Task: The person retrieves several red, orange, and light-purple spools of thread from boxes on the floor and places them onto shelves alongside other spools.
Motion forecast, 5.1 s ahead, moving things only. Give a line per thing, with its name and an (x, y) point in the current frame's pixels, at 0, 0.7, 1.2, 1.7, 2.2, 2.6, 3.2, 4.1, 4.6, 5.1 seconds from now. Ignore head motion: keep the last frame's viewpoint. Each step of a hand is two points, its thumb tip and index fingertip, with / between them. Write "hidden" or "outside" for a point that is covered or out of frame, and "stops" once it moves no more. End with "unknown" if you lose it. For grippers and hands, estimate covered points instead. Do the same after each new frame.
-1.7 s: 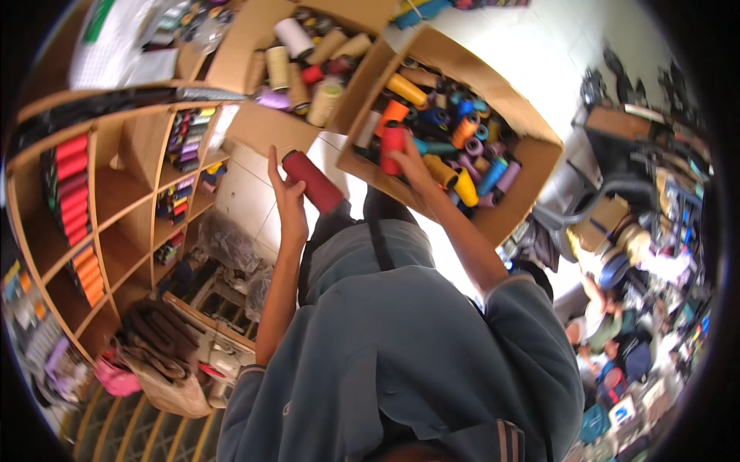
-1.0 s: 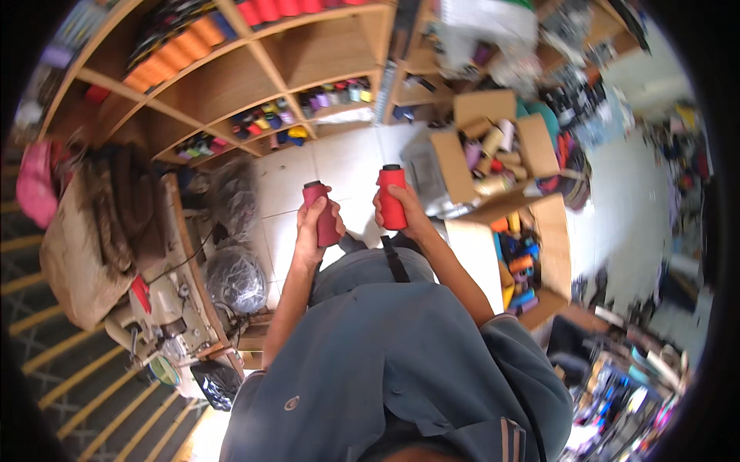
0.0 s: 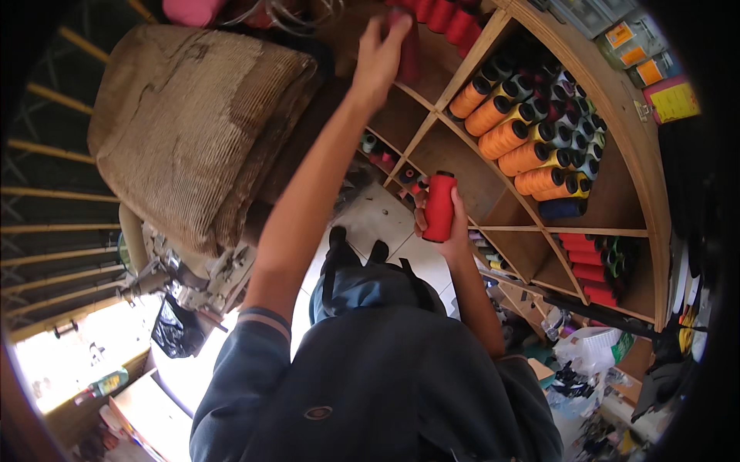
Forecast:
bright red thread spool: (439, 207) (401, 182) (402, 198) (407, 185) (396, 96) (413, 57) hidden hidden hidden hidden
left hand: (405, 19)/(401, 22) outside outside (458, 4)/outside (419, 75)/(415, 71) (423, 33)/(420, 26) outside outside (437, 23)/(433, 19) (545, 321)/(545, 306)
right hand: (458, 186)/(426, 182) (424, 167)/(399, 154) (425, 185)/(404, 174) (428, 173)/(408, 164) (401, 75)/(404, 74) (402, 83)/(444, 79) (403, 136)/(411, 128) (401, 158)/(404, 151) (422, 200)/(424, 192) (442, 375)/(445, 365)

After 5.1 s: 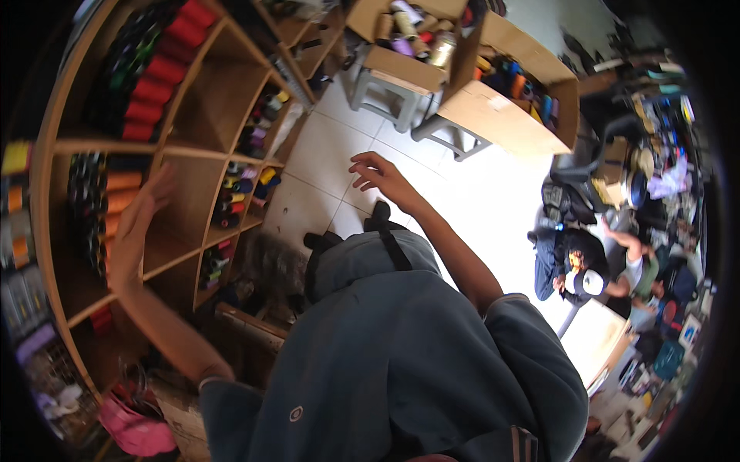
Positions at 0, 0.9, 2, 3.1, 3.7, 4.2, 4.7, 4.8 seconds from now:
red thread spool: hidden hidden (394, 50) (372, 57) (352, 54) (374, 67) (389, 44) (400, 51)
large light-purple thread spool: hidden hidden (402, 41) (402, 41) (418, 31) (427, 39) (433, 29) (433, 29)
brown thread spool: hidden hidden (382, 22) (380, 27) (366, 20) (388, 35) (410, 31) (410, 31)
left hand: (150, 199)/(165, 168) (415, 41)/(422, 36) (379, 30)/(373, 33) (386, 50)/(386, 40) (368, 48)/(369, 32) (390, 59)/(388, 47) (408, 40)/(404, 33) (418, 46)/(411, 39)
right hand: (359, 169)/(353, 162) (518, 144)/(509, 143) (435, 37)/(431, 30) (426, 41)/(427, 33) (422, 32)/(430, 34) (426, 36)/(437, 35) (466, 53)/(464, 51) (482, 65)/(480, 64)

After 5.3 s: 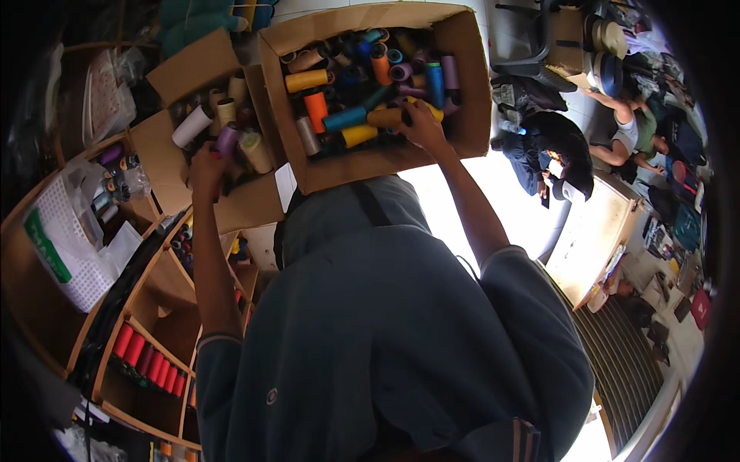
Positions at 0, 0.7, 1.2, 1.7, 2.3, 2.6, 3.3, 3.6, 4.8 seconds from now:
red thread spool: (214, 179) (309, 149) hidden hidden hidden hidden (329, 165) (338, 146) (375, 156)
mustard-brown thread spool: (386, 118) (368, 96) (368, 96) (368, 96) (368, 96) (368, 96) (368, 96) (368, 96) hidden
neon orange thread spool with blue core: hidden (397, 125) (397, 125) (397, 125) (399, 118) (400, 113) (396, 74) stops
teal thread spool: (345, 119) (345, 119) (345, 119) (345, 119) (345, 119) (345, 119) (345, 119) (341, 111) (368, 124)
blue thread spool: (435, 83) (435, 83) (436, 76) (422, 93) stops
lilac thread spool: (449, 72) (449, 72) (449, 66) (423, 69) (425, 63) stops
left hand: (230, 154)/(215, 144) (325, 124)/(313, 107) (341, 144)/(339, 128) (341, 148)/(338, 132) (339, 156)/(339, 147) (332, 158)/(332, 151) (341, 161)/(340, 148) (358, 130)/(355, 116) (379, 166)/(377, 145)
right hand: (400, 126)/(403, 105) (382, 104)/(384, 96) (429, 82)/(434, 62) (413, 76)/(413, 59) (393, 129)/(385, 122) (391, 117)/(396, 103) (411, 94)/(408, 89) (392, 139)/(383, 137) (353, 103)/(347, 98)

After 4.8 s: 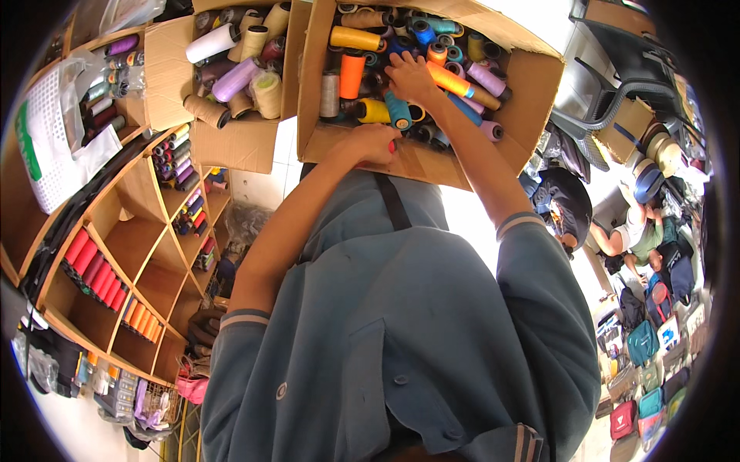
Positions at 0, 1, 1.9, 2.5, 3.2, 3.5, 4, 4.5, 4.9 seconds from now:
bright orange thread spool with black core: (351, 75) (355, 94) (354, 97) stops
lilac thread spool: (487, 80) (487, 80) (487, 80) (487, 80) (487, 80) (487, 80) (471, 83) (375, 79) (375, 79)
tan thread spool: (364, 20) (364, 20) (362, 18) (373, 60) stops
left hand: (389, 157)/(397, 135) (351, 125)/(351, 105) (354, 129)/(350, 112) (351, 129)/(350, 111) (354, 129)/(351, 114) (355, 128)/(351, 112) (349, 126)/(347, 113) (344, 126)/(344, 107) (343, 125)/(344, 106)
right hand: (393, 81)/(390, 73) (406, 84)/(403, 73) (380, 42)/(377, 18) (386, 64)/(386, 52) (410, 57)/(413, 38) (436, 47)/(443, 40) (461, 87)/(478, 78) (393, 94)/(399, 81) (473, 101)/(481, 100)

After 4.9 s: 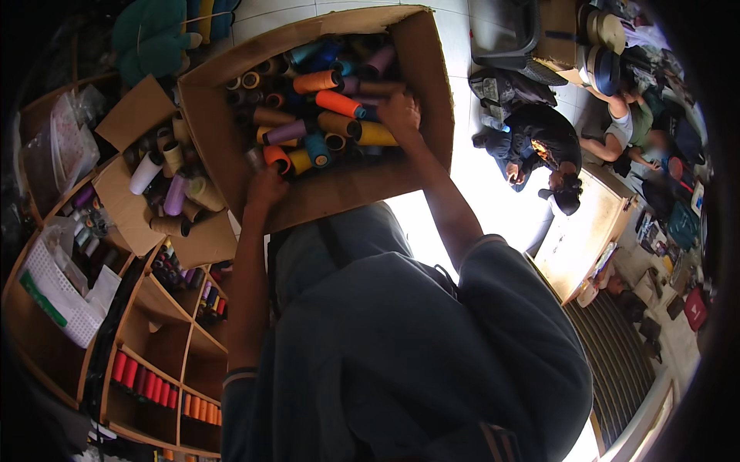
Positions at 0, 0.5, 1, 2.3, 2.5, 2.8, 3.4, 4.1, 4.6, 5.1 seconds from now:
red thread spool: hidden hidden (271, 185) (289, 319) (307, 345) (317, 367) (289, 374) (252, 410) (235, 412) (234, 418)
maroon thread spool: hidden hidden hidden (252, 290) (262, 332) (265, 379) (276, 409) (236, 418) (215, 414) (203, 418)
left hand: (285, 183)/(278, 166) (286, 183)/(281, 165) (270, 151)/(276, 147) (269, 306)/(269, 285) (273, 345)/(273, 328) (292, 375)/(291, 362) (285, 386)/(277, 373) (237, 417)/(235, 412) (225, 423)/(225, 421) (234, 425)/(235, 425)
right hand: (382, 99)/(390, 93) (395, 108)/(394, 110) (407, 107)/(412, 105) (235, 284)/(235, 280) (243, 335)/(254, 331) (276, 381)/(258, 377) (279, 414)/(279, 413) (235, 426)/(230, 423) (215, 427)/(199, 418) (196, 433)/(188, 427)

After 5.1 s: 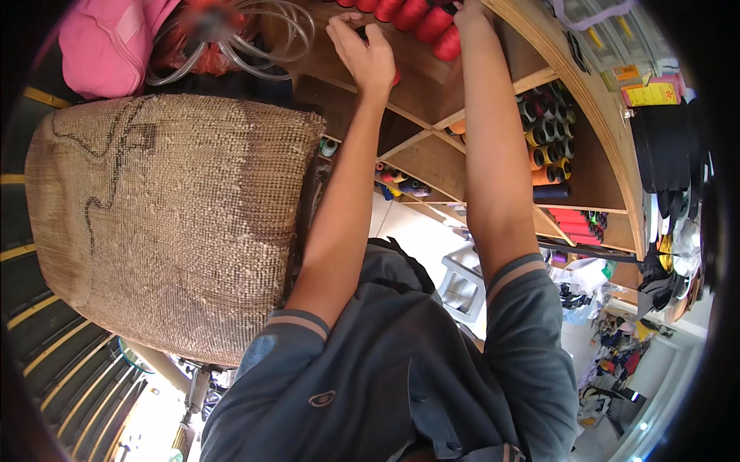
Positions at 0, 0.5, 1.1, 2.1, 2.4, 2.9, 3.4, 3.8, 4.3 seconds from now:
red thread spool: (387, 67) (387, 59) (387, 62) (383, 33) (392, 46) outside hidden hidden hidden
maroon thread spool: (438, 11) outside hidden hidden hidden (374, 36) (382, 41) stops
left hand: (368, 25)/(359, 19) (373, 19)/(363, 22) (378, 25)/(373, 29) outside (365, 13)/(390, 5) (372, 15)/(354, 11) (376, 19)/(359, 14) stops
right hand: outside outside outside (373, 10)/(377, 1) (387, 41)/(395, 40) outside outside outside outside

